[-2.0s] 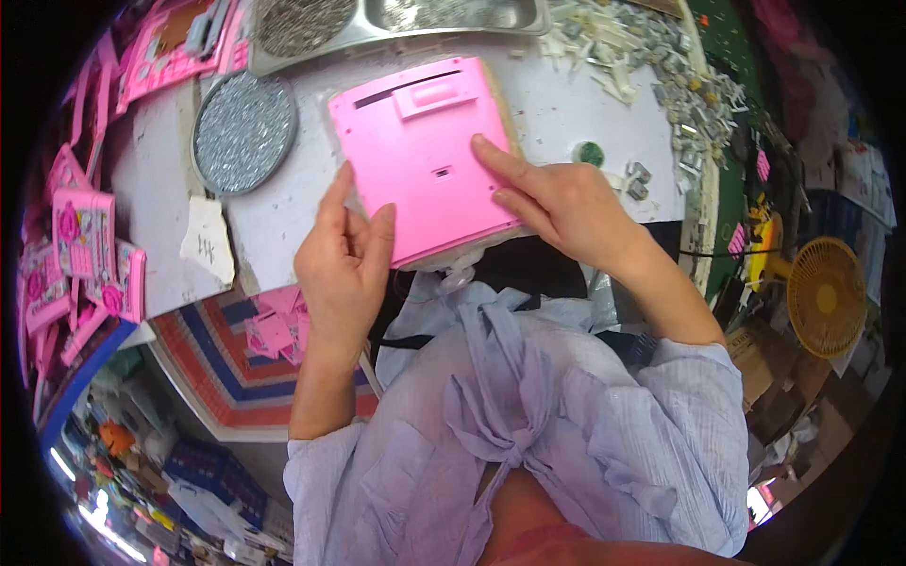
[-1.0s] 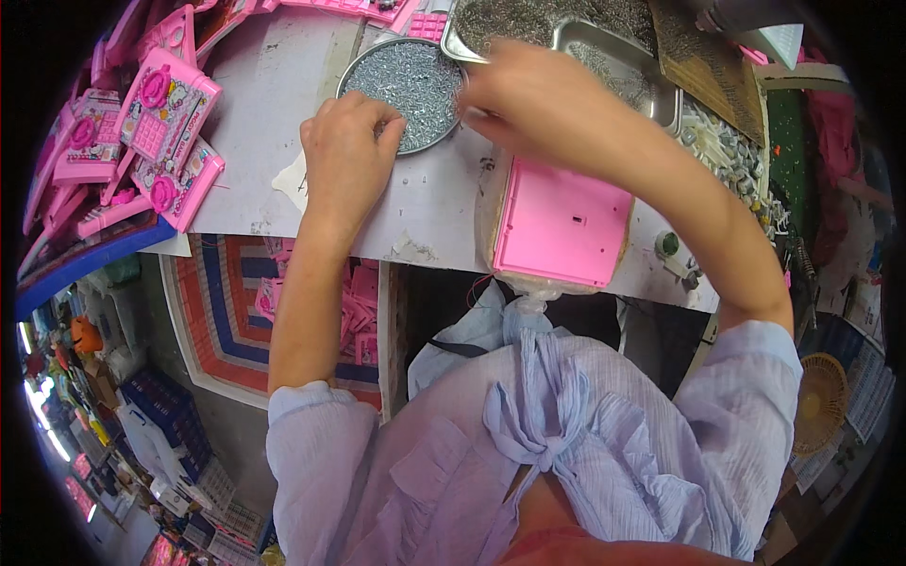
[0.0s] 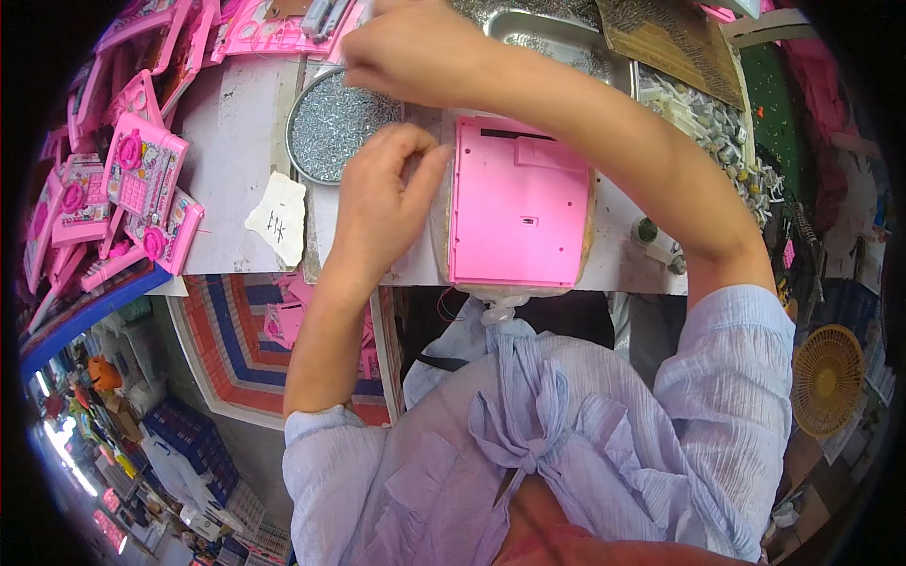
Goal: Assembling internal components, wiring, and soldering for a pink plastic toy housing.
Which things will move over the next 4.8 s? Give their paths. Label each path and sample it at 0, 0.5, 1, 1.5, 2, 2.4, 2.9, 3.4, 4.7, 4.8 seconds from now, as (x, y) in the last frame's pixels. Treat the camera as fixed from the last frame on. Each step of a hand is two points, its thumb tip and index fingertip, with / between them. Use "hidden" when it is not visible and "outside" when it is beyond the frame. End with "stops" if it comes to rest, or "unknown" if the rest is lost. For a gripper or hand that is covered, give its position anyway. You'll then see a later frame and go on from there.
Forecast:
left hand: (441, 154)/(430, 159) (471, 148)/(451, 149) (543, 289)/(547, 301) (535, 246)/(532, 241) (551, 202)/(557, 197) (540, 193)/(537, 179) (332, 118)/(326, 114) (551, 356)/(557, 342) (549, 261)/(562, 243) (544, 269)/(557, 244)
right hand: (355, 77)/(367, 66) (611, 165)/(619, 157) (558, 304)/(579, 287) (582, 208)/(590, 186) (569, 132)/(572, 124) (588, 104)/(593, 98) (508, 81)/(517, 71) (574, 342)/(571, 323) (616, 270)/(623, 254) (608, 284)/(616, 266)

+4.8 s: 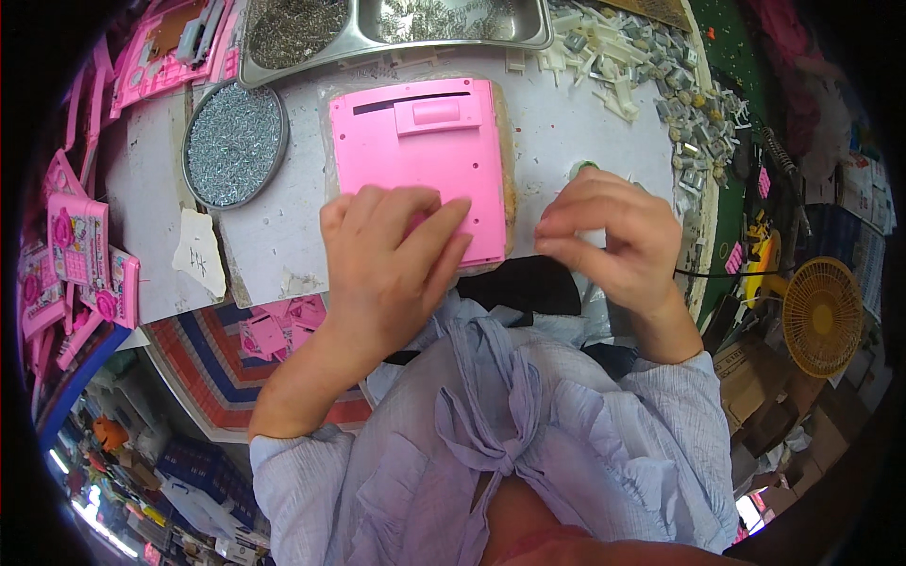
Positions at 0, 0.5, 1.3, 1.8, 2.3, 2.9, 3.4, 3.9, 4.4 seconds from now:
gray electric screwdriver: hidden hidden (722, 247) (687, 258) (754, 271) (746, 251) (755, 263) (718, 178) (764, 205)
left hand: (461, 249)/(467, 219) (460, 329)/(462, 310) (417, 247)/(409, 236) (455, 239)/(451, 226) (465, 243)/(466, 213) (466, 218)/(468, 202) (467, 244)/(470, 226) (434, 239)/(412, 253) (468, 179)/(468, 167)
right hand: (538, 253)/(541, 232) (509, 295)/(498, 269) (562, 260)/(552, 171) (511, 299)/(527, 213) (680, 334)/(673, 216) (646, 293)/(637, 187) (696, 329)/(682, 208) (613, 209)/(598, 111) (718, 253)/(682, 126)

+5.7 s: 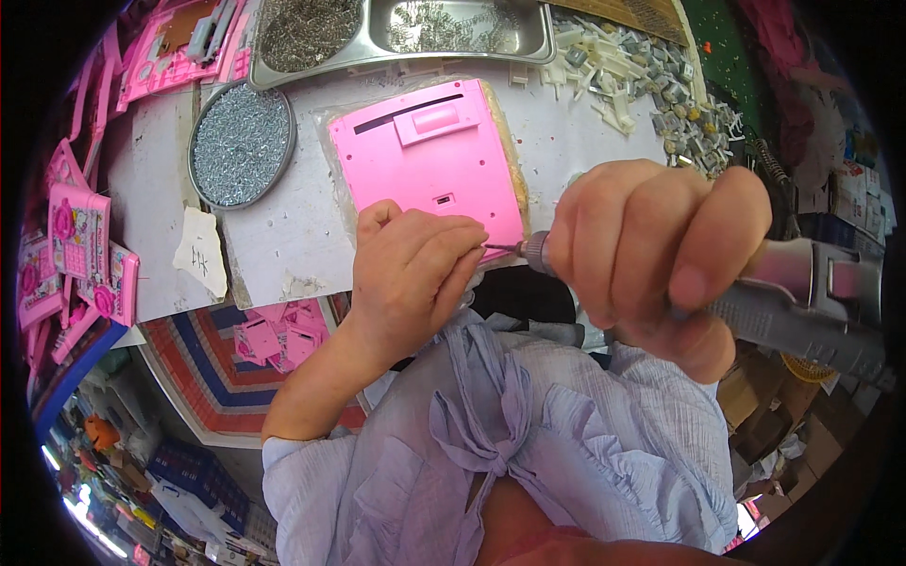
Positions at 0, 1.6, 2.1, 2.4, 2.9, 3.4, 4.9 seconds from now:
gray electric screwdriver: (764, 290) (720, 311) (698, 346) (722, 317) (693, 204) (633, 10) (658, 293)
left hand: (470, 251)/(476, 236) (230, 148)/(231, 152) (445, 231)/(427, 224) (446, 222)/(429, 215) (451, 233)/(435, 217) (451, 237)/(428, 230) (425, 278)/(386, 268)
right hand: (706, 375)/(702, 272) (631, 347)/(628, 265) (562, 332)/(589, 301) (545, 307)/(589, 284) (520, 200)/(562, 181) (453, 39)/(500, 40) (549, 476)/(499, 326)

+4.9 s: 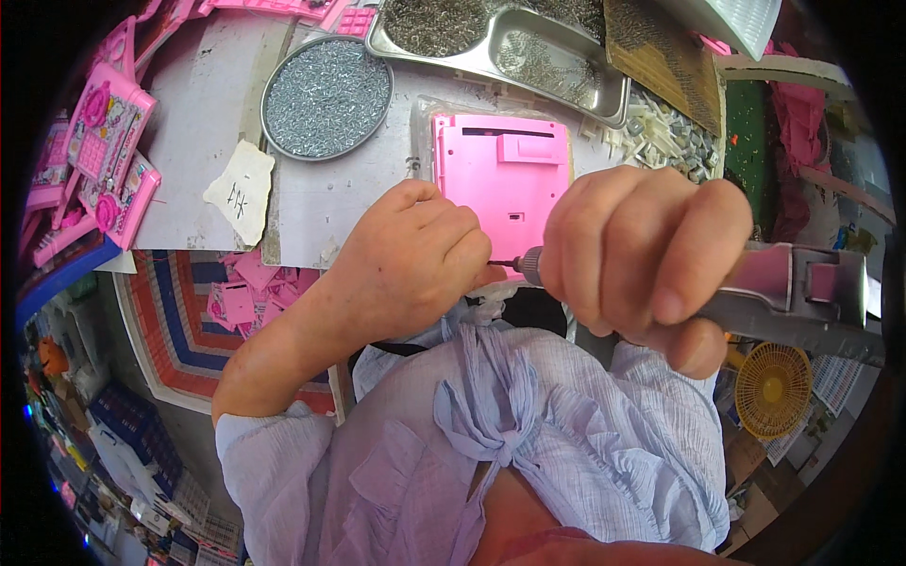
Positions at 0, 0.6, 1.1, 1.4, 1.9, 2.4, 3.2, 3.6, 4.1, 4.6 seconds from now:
gray electric screwdriver: (750, 294) (715, 96) (636, 64) (615, 49) (633, 47) (709, 179) (610, 297) (546, 334) (623, 371) (533, 448)
left hand: (487, 278)/(460, 260) (458, 240)/(423, 236) (480, 249)/(465, 240) (479, 243)/(464, 239) (475, 235)/(466, 227) (467, 232)/(453, 225) (335, 112)/(327, 107) (356, 131)/(344, 126) (449, 266)/(445, 256) (432, 273)/(467, 235)
right hand: (694, 384)/(680, 304) (587, 81)/(564, 42) (508, 74)/(505, 50) (480, 69)/(490, 58) (445, 100)/(491, 93) (584, 188)/(560, 134) (493, 293)/(505, 235) (426, 277)/(448, 271) (570, 406)/(550, 299) (445, 366)/(473, 342)

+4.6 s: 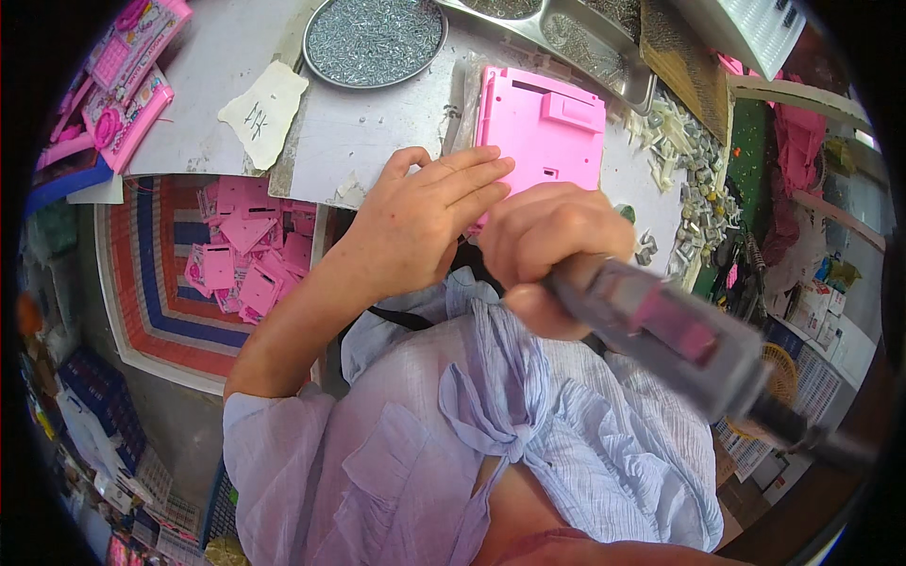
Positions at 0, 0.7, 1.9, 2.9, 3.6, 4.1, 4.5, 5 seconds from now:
closed pink toy housing: (539, 146) (564, 149) (252, 287) hidden hidden hidden hidden hidden
gray electric screwdriver: (658, 333) (767, 205) (796, 259) (826, 117) stops
open pink toy housing with circuit board: hidden hidden hidden hidden (525, 176) (529, 149) (535, 148) (523, 155)
left hand: (456, 222)/(500, 187) (539, 201)/(565, 172) (240, 306)/(245, 299) unknown
right hand: (500, 291)/(531, 267) (691, 160)/(692, 145) (796, 262)/(793, 228) (743, 237)/(785, 217) (585, 169)/(569, 123) (586, 179)/(584, 148) (574, 221)/(572, 191) (569, 209)/(566, 173)

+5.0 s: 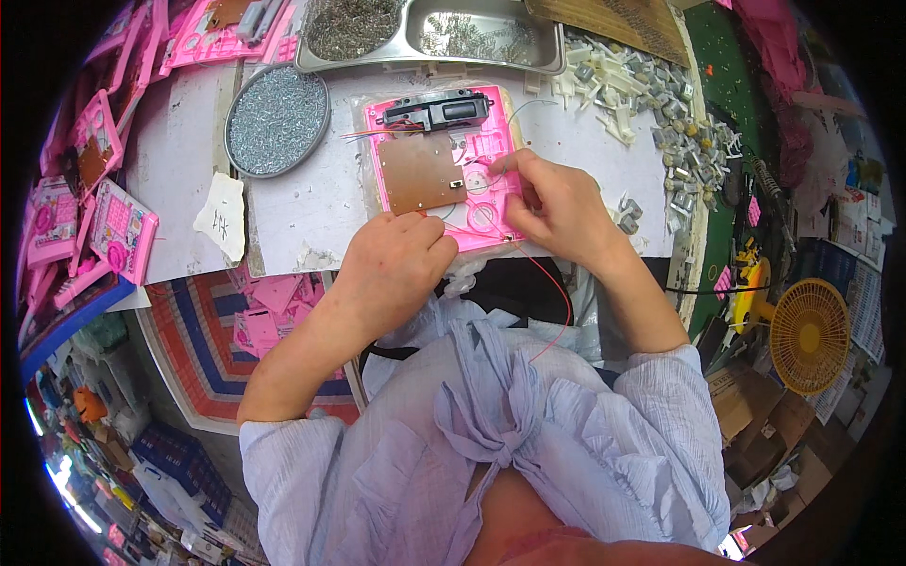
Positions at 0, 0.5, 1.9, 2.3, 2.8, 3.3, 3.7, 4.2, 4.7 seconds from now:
small round black speaker: hidden hidden hidden hidden (537, 174) (481, 217) stops
small white plastic part: hidden hidden hidden hidden hidden hidden hidden (586, 139) (575, 91)
left hand: (440, 264)/(441, 252) (486, 257)/(487, 242) (412, 279)/(411, 266) (416, 281)/(413, 266) (414, 273)/(412, 258) (412, 271)/(411, 254) (406, 283)/(408, 258) (482, 33)/(466, 24) (467, 11)/outside
right hand: (514, 204)/(496, 170) (563, 243)/(541, 225) unknown

